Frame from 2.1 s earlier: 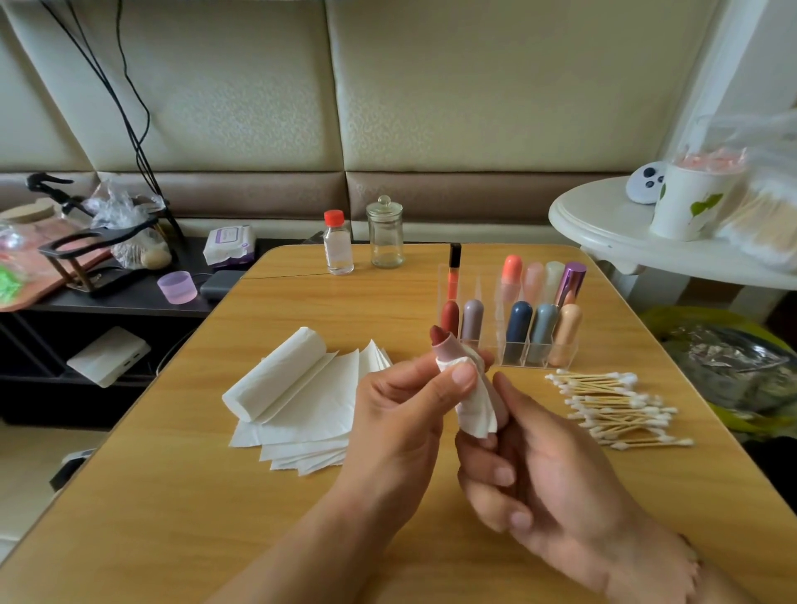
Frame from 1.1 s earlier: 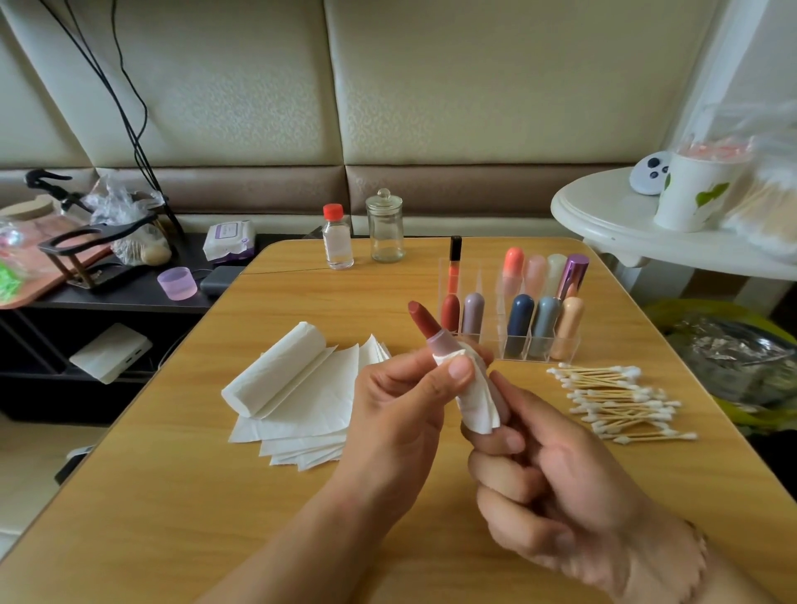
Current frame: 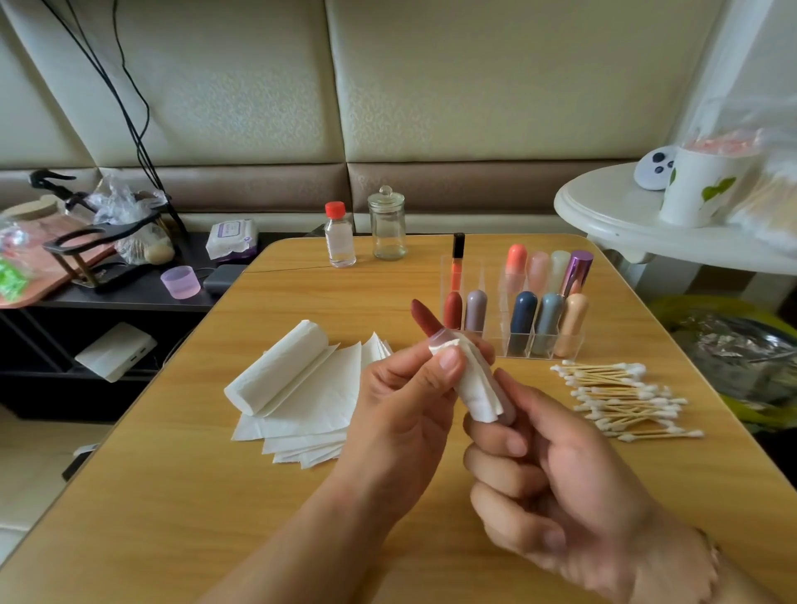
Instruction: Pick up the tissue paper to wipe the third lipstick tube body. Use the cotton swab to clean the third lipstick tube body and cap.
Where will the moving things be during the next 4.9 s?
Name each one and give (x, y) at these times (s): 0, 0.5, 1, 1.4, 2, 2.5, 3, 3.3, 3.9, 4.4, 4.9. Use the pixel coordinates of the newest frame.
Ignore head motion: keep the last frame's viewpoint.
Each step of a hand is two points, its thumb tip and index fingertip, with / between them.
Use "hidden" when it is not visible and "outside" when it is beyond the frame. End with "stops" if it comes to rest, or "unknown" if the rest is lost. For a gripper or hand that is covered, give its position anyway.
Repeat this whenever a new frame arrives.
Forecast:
pink lipstick tube with red tip: (464, 359) (465, 355) (461, 356) (460, 355) (454, 350) (562, 293) (586, 291) (501, 326) (445, 329) (448, 333) (454, 336)
folded white tissue: (476, 377) (478, 373) (475, 368) (474, 367) (462, 363) (441, 354) (464, 416) (459, 424) stops
wooden cotton swab: hidden hidden hidden hidden hidden hidden hidden hidden hidden (598, 351) (573, 351)
left hand: (463, 348)/(483, 355) (466, 342)/(485, 359) (462, 338)/(481, 350) (457, 336)/(478, 349) (453, 337)/(478, 342) (428, 318)/(461, 304) (474, 386)/(478, 363) (482, 350)/(490, 345) (470, 341)/(473, 340) (470, 348)/(476, 348) (477, 353)/(476, 362)
right hand: (502, 362)/(510, 455) (499, 353)/(499, 452) (501, 346)/(472, 434) (497, 349)/(479, 443) (493, 374)/(481, 436) (593, 316)/(539, 361) (614, 320)/(558, 355) (524, 344)/(492, 389) (608, 352)/(592, 350) (608, 346)/(603, 355) (533, 336)/(601, 394)

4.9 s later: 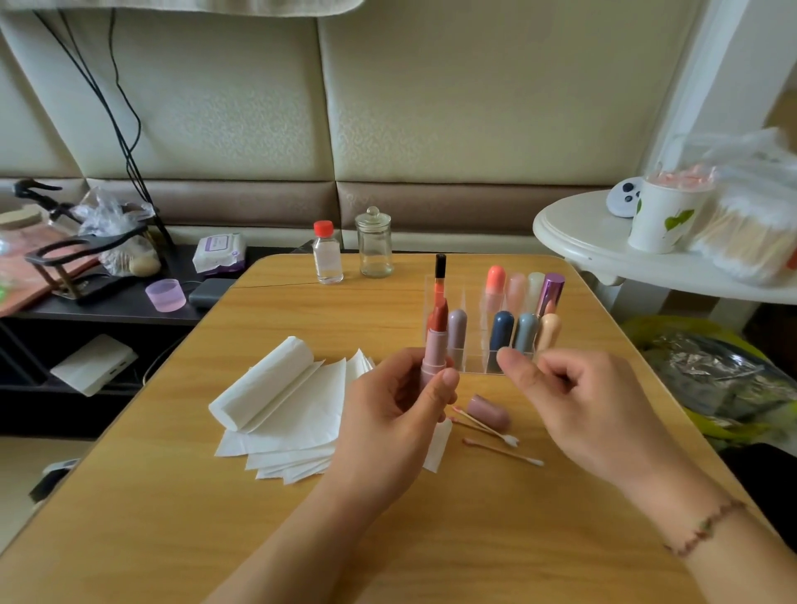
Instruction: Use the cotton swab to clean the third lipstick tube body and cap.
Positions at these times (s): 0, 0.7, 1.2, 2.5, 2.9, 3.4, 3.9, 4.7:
pink lipstick tube with red tip: (435, 355) (464, 369) (465, 379) (458, 380) (462, 373) (470, 367) (464, 374) (467, 381)
wooden cotton swab: (547, 370) (501, 371) (497, 392) (518, 376) (513, 375) stops
left hand: (455, 371)/(456, 380) (472, 384)/(488, 396) (493, 406)/(487, 396) (472, 397)/(469, 382) (473, 389)/(481, 380) (472, 381)/(491, 390) (475, 397)/(464, 382) (459, 378)/(498, 395)
right hand: (506, 357)/(571, 411) (497, 379)/(488, 383) (498, 385)/(480, 394) (504, 384)/(492, 391) (506, 389)/(487, 360) (511, 387)/(499, 343) (508, 383)/(494, 342) (506, 388)/(492, 350)

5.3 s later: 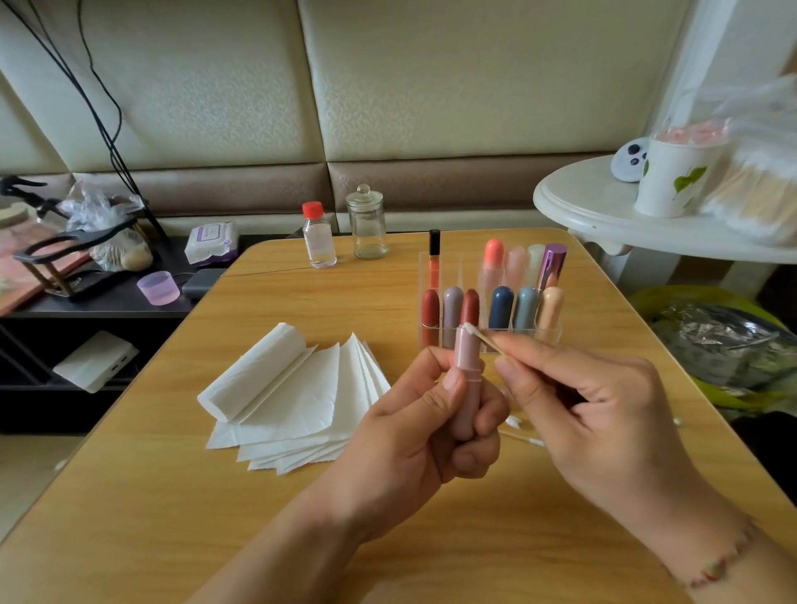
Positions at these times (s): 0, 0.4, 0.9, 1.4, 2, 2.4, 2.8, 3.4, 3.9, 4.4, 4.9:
pink lipstick tube with red tip: (467, 365) (465, 363) (452, 353) (473, 368) (464, 373) (415, 333) (382, 328) (400, 343) (391, 352) (404, 362) (400, 360)
pink lipstick cap: (490, 395) (490, 395) (490, 395) (490, 395) (490, 395) (490, 395) (479, 384) (464, 369) (445, 373) (455, 393) (454, 394)
wooden cotton swab: (503, 352) (505, 351) (515, 350) (511, 372) (505, 392) (516, 387) (528, 382) (549, 373) (547, 346) (509, 369) (507, 379)
left hand: (462, 370)/(476, 380) (455, 365)/(505, 373) (443, 355)/(495, 366) (491, 377)/(482, 387) (484, 394)/(443, 385) (431, 345)/(412, 346) (409, 352)/(415, 323) (455, 357)/(459, 360) (442, 341)/(465, 363) (460, 361)/(467, 385) (455, 366)/(464, 383)
right hand: (505, 361)/(493, 318) (506, 360)/(496, 316) (527, 354)/(512, 327) (513, 367)/(493, 352) (493, 387)/(482, 390) (551, 337)/(533, 363) (464, 382)/(511, 384) (472, 374)/(544, 380) (546, 343)/(531, 358) (515, 358)/(506, 357) (516, 367)/(508, 375)

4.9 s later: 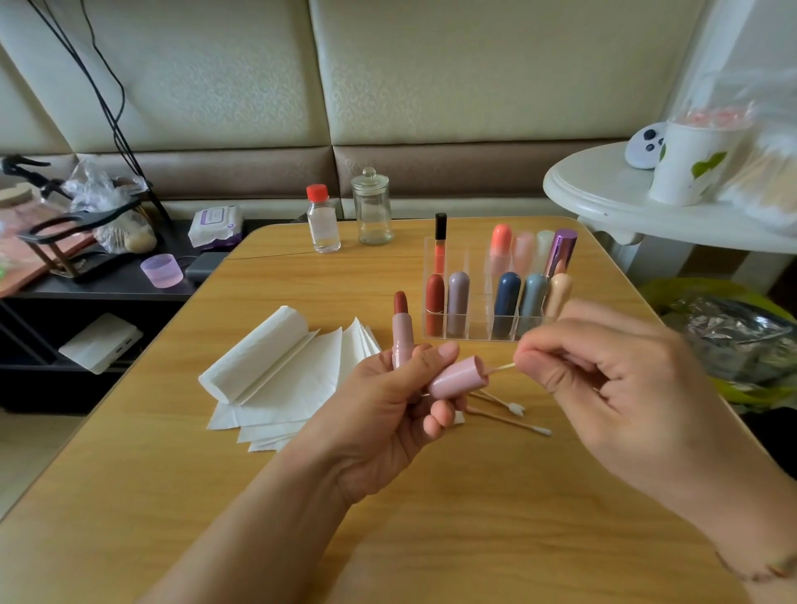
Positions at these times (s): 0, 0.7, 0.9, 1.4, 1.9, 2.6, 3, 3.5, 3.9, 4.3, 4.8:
pink lipstick tube with red tip: (403, 344) (397, 339) (395, 338) (393, 334) (389, 334) (429, 340) (425, 336) (419, 336) (426, 337) (405, 330) (414, 339)
pink lipstick cap: (458, 379) (468, 376) (472, 376) (468, 374) (460, 368) (484, 368) (462, 373) (464, 369) (476, 382) (464, 363) (467, 379)
wooden cotton swab: (513, 365) (521, 378) (520, 380) (512, 371) (527, 363) (602, 311) (554, 338) (544, 350) (533, 363) (538, 360) (515, 379)
left hand: (460, 350)/(468, 369) (462, 365)/(432, 356) (467, 381)/(432, 353) (463, 397)/(430, 349) (455, 389)/(423, 346) (488, 379)/(484, 346) (468, 350)/(503, 350) (468, 352)/(485, 340) (474, 363)/(468, 344) (464, 356)/(444, 345) (461, 350)/(447, 368)
right hand: (522, 353)/(513, 361) (522, 359)/(516, 378) (518, 361)/(516, 383) (515, 351)/(506, 370) (517, 350)/(515, 375) (481, 387)/(546, 356) (564, 315)/(571, 373) (546, 344)/(536, 354) (534, 352)/(523, 366) (533, 354)/(532, 365) (530, 375)/(528, 388)

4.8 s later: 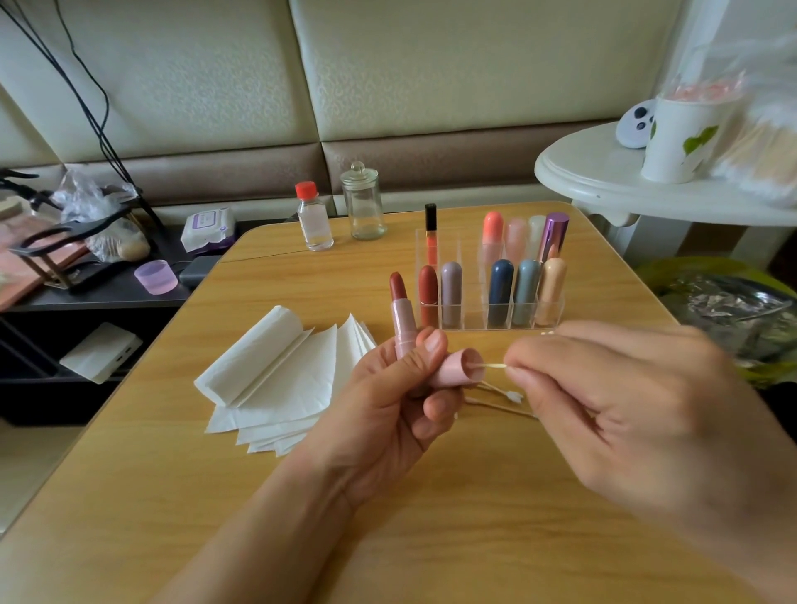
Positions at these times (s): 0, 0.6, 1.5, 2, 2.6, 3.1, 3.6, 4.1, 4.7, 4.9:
pink lipstick tube with red tip: (405, 331) (408, 332) (421, 335) (410, 334) (404, 332) stops
pink lipstick cap: (458, 369) (466, 366) (473, 377) (473, 375) (466, 374) stops
wooden cotton swab: (508, 366) (507, 377) (505, 359) (511, 378) (504, 386) (494, 386) (497, 393) (494, 359) (493, 366) (491, 368)
left hand: (452, 340)/(439, 359) (462, 359)/(453, 346) (459, 356)/(453, 366) (459, 361)/(444, 356) (451, 354)/(439, 351) (468, 367)/(444, 345) (471, 375)/(448, 339) (464, 371)/(446, 333) (469, 369)/(451, 336) (468, 371)/(453, 337)
right hand: (523, 361)/(522, 375) (486, 383)/(490, 397) (515, 358)/(517, 368) (499, 377)/(514, 404) (495, 382)/(495, 401) (494, 378)/(495, 392) (474, 391)/(477, 389) (511, 350)/(509, 344) (512, 346)/(509, 350) (502, 353)/(501, 348)

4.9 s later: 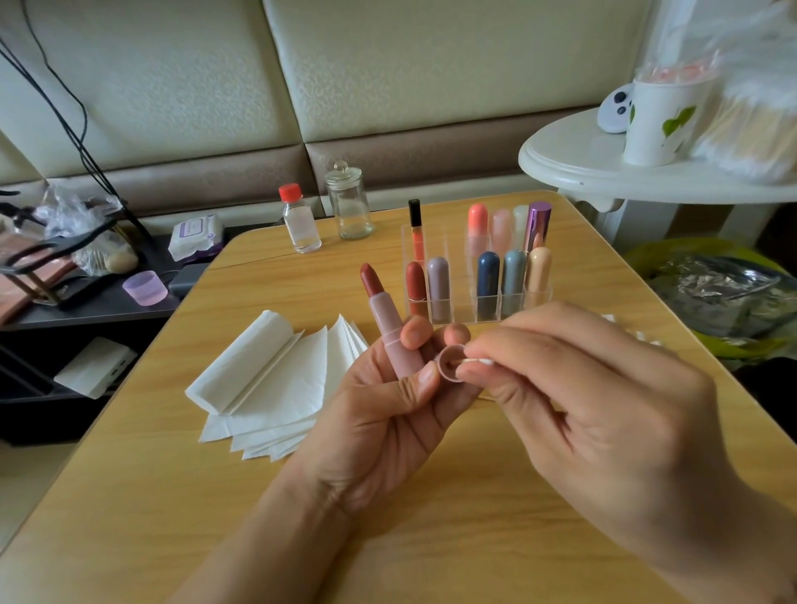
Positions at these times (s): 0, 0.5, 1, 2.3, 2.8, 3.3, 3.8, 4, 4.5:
pink lipstick tube with red tip: (390, 326) (394, 328) (393, 328) (391, 327) (390, 323) (334, 310) (344, 311) stops
pink lipstick cap: (453, 364) (460, 369) (460, 371) (450, 373) (449, 370) (390, 317) (402, 322) (407, 324) (411, 327)
wooden cotton swab: (468, 361) (476, 370) (477, 369) (474, 368) (469, 374) (495, 363) (490, 372) stops
left hand: (456, 365)/(438, 332) (461, 370)/(443, 335) (457, 368)/(446, 334) (459, 366)/(435, 331) (445, 362)/(437, 330) (398, 332)/(376, 312) (413, 341)/(388, 296) (417, 345)/(392, 306) (421, 341)/(391, 324)
right hand: (485, 345)/(485, 341) (498, 338)/(489, 342) (498, 339)/(488, 344) (499, 347)/(484, 347) (492, 353)/(470, 350) (496, 366)/(487, 361) (568, 341)/(558, 329) (564, 343)/(566, 340) (551, 344)/(550, 342)

